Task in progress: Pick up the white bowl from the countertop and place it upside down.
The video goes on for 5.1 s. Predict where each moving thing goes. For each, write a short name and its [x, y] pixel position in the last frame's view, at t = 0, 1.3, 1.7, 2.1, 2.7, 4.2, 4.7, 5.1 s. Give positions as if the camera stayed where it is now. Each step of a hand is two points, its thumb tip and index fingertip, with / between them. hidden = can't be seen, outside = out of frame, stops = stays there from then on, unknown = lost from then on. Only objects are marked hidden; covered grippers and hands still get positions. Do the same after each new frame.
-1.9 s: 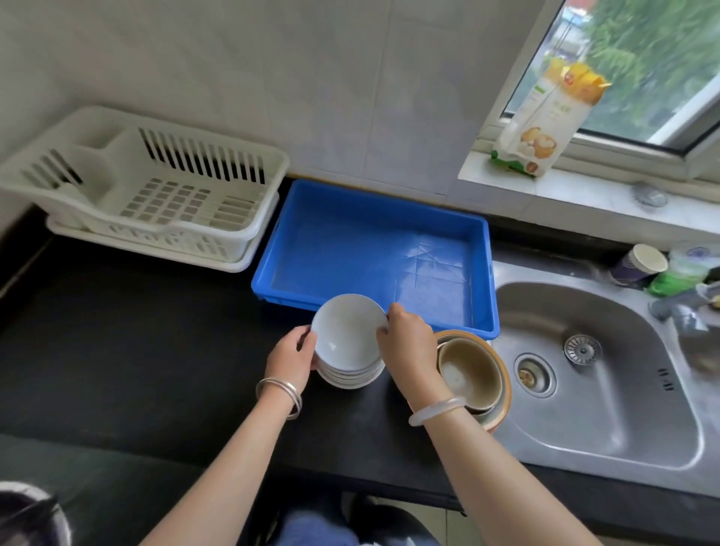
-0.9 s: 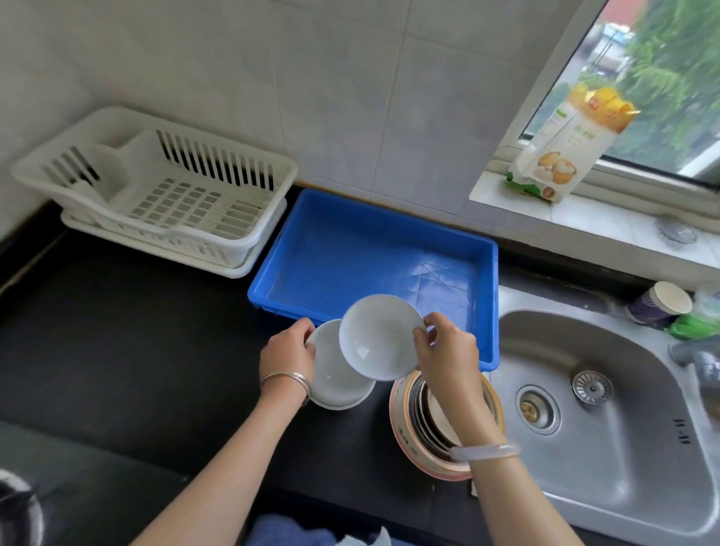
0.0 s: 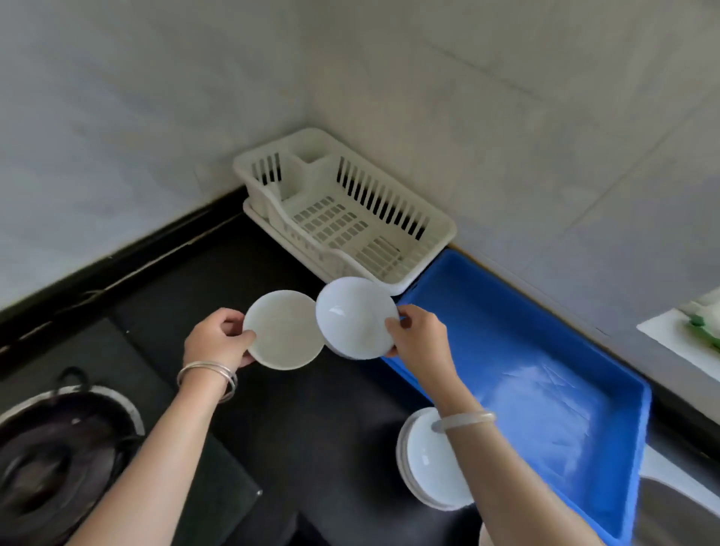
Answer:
small white bowl: [357, 319] [247, 258] [238, 245] [227, 230] stops
white bowl: [282, 330] [184, 279] [178, 268] [172, 258] stops
small white bowl: [436, 458] hidden hidden hidden hidden [455, 462] [502, 466] [515, 468]
left hand: [252, 332]/[250, 319] [165, 298]/[154, 290] [170, 286]/[156, 283] [166, 276]/[154, 274] [165, 280]/[155, 276] [411, 428]/[409, 408] [412, 431]/[410, 411] [414, 418]/[419, 411]
right hand: [394, 322]/[386, 323] [263, 266]/[270, 262] [250, 258]/[262, 250] [238, 243]/[251, 237] [239, 237]/[250, 235] [486, 445]/[489, 446] [533, 455]/[534, 453] [545, 460]/[543, 450]

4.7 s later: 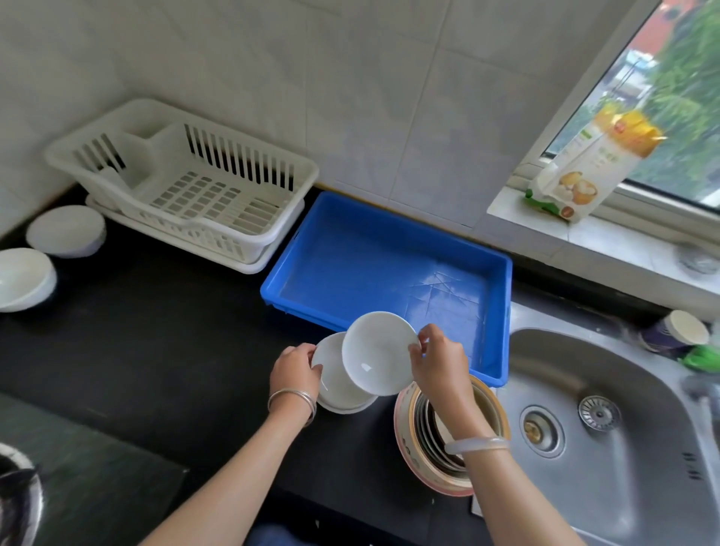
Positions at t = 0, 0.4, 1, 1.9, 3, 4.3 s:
small white bowl: [380, 353] [391, 351] [331, 313] [150, 279] [130, 258] [122, 253]
white bowl: [338, 371] [342, 369] [257, 332] [64, 324] [68, 309] [71, 307]
left hand: [317, 360]/[314, 345] [315, 348]/[320, 341] [217, 336]/[216, 320] [36, 353]/[27, 345] [53, 337]/[42, 333] [114, 352]/[116, 346]
right hand: [416, 339]/[419, 338] [426, 339]/[426, 333] [366, 306]/[363, 302] [182, 283]/[180, 272] [147, 271]/[165, 258] [187, 268]/[177, 274]

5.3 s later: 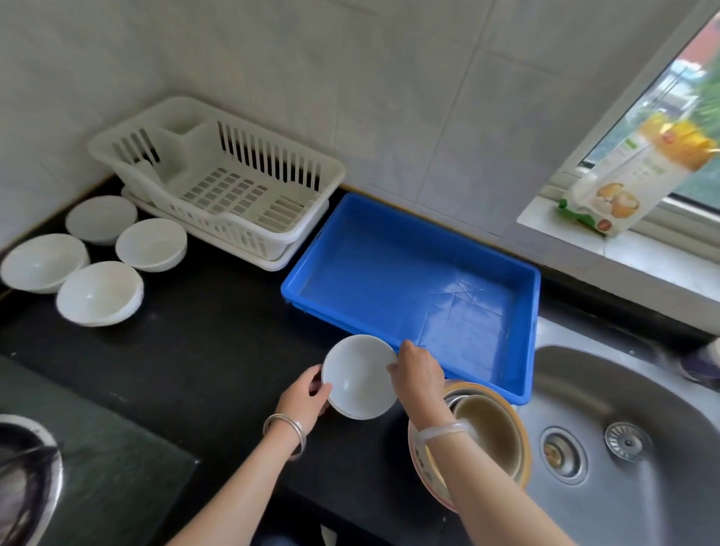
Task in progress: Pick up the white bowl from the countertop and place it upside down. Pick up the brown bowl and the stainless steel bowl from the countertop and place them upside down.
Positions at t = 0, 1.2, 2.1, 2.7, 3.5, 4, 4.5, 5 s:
small white bowl: [361, 376] [304, 315] [227, 290] [215, 280] [203, 272] stops
large white bowl: hidden [240, 351] [168, 342] [161, 334] [160, 333] [154, 329] stops
left hand: [329, 383]/[323, 361] [204, 376]/[198, 360] [132, 370]/[127, 360] [133, 363]/[122, 355] [128, 361]/[124, 359] [274, 369]/[285, 361] [456, 420]/[451, 402] [451, 428]/[447, 405]
right hand: [396, 359]/[403, 358] [342, 314]/[340, 307] [258, 297]/[260, 287] [242, 290]/[248, 283] [226, 281]/[234, 280] [354, 330]/[345, 336] [511, 441]/[517, 437] [521, 437]/[523, 429]

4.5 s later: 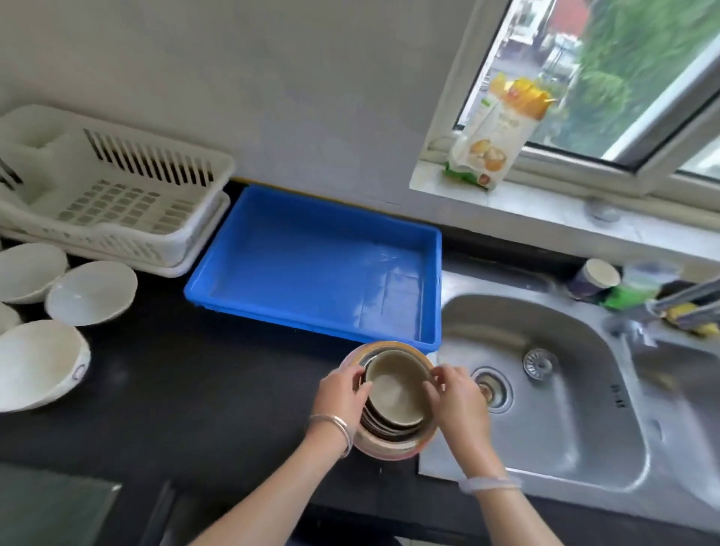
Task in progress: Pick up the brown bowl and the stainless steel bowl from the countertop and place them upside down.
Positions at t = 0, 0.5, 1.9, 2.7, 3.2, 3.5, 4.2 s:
small brown bowl: [398, 387] [397, 391] [431, 374] [293, 322] [169, 323] [158, 329] [150, 327]
brown bowl: hidden hidden [390, 393] [232, 357] [123, 393] [113, 399] [115, 399]
left hand: [370, 377]/[366, 362] [369, 386]/[364, 367] [373, 361]/[374, 370] [193, 366]/[192, 376] [83, 419]/[79, 423] [71, 426]/[69, 430] [72, 424]/[72, 420]
right hand: [425, 384]/[431, 380] [432, 378]/[434, 371] [454, 369]/[448, 362] [326, 323]/[321, 315] [211, 320]/[205, 313] [195, 326]/[195, 317] [182, 329]/[188, 316]

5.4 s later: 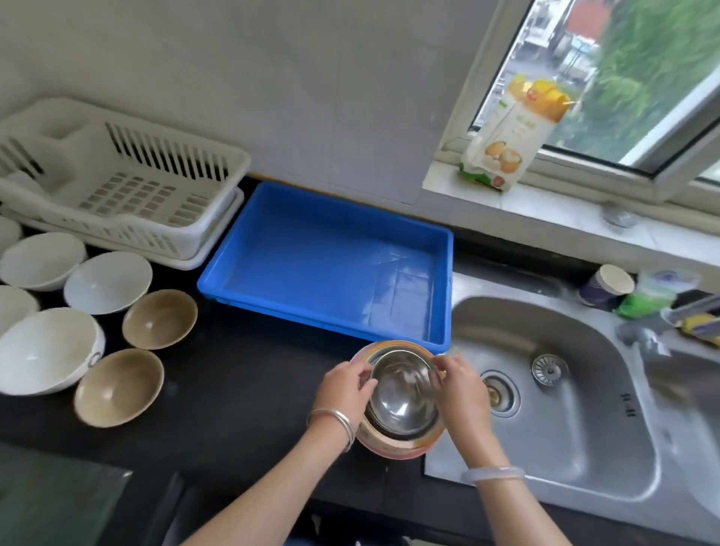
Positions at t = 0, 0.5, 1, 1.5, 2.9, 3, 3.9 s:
small stainless steel bowl: [402, 392] [409, 392] [437, 381] [440, 367] [226, 345] [227, 346] [219, 341]
stainless steel bowl: hidden hidden [393, 402] [398, 398] [197, 413] stops
left hand: [372, 375]/[372, 362] [366, 376]/[378, 360] [372, 374]/[375, 367] [369, 367]/[369, 370] [155, 437]/[151, 437] [154, 439]/[149, 440] [149, 437]/[150, 428]
right hand: [432, 367]/[431, 367] [438, 375]/[444, 377] [466, 381]/[471, 382] [466, 370]/[466, 365] [264, 347]/[266, 341] [265, 348]/[267, 342] [254, 346]/[258, 341]

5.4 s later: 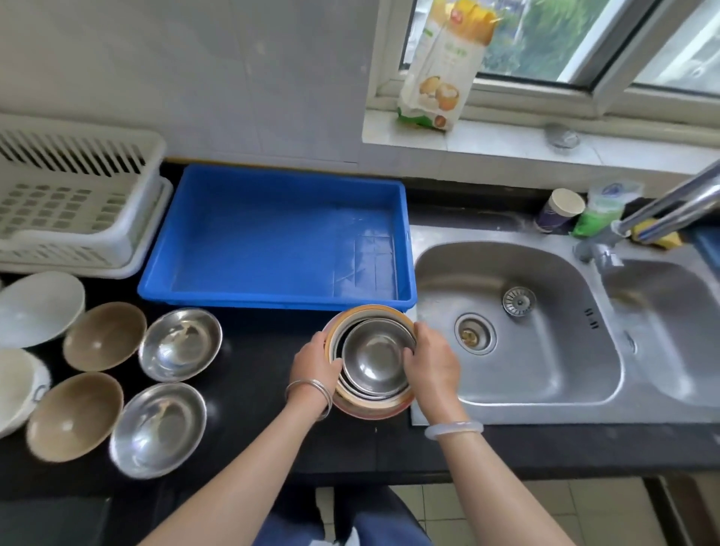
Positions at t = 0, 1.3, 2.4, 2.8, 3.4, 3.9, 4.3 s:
small stainless steel bowl: [378, 357] [403, 332] [308, 303] [266, 339] [254, 345] stops
large stainless steel bowl: hidden [367, 362] [276, 372] [258, 426] stops
left hand: [339, 357]/[334, 340] [338, 340]/[340, 329] [228, 374]/[230, 364] [209, 435]/[211, 424] [204, 439]/[208, 427] [204, 437]/[206, 415] [204, 419]/[207, 397]
right hand: [412, 346]/[414, 333] [440, 325]/[434, 332] [338, 293]/[336, 291] [298, 312]/[291, 314] [300, 325]/[292, 332] [291, 327]/[287, 330] [302, 311]/[293, 307]

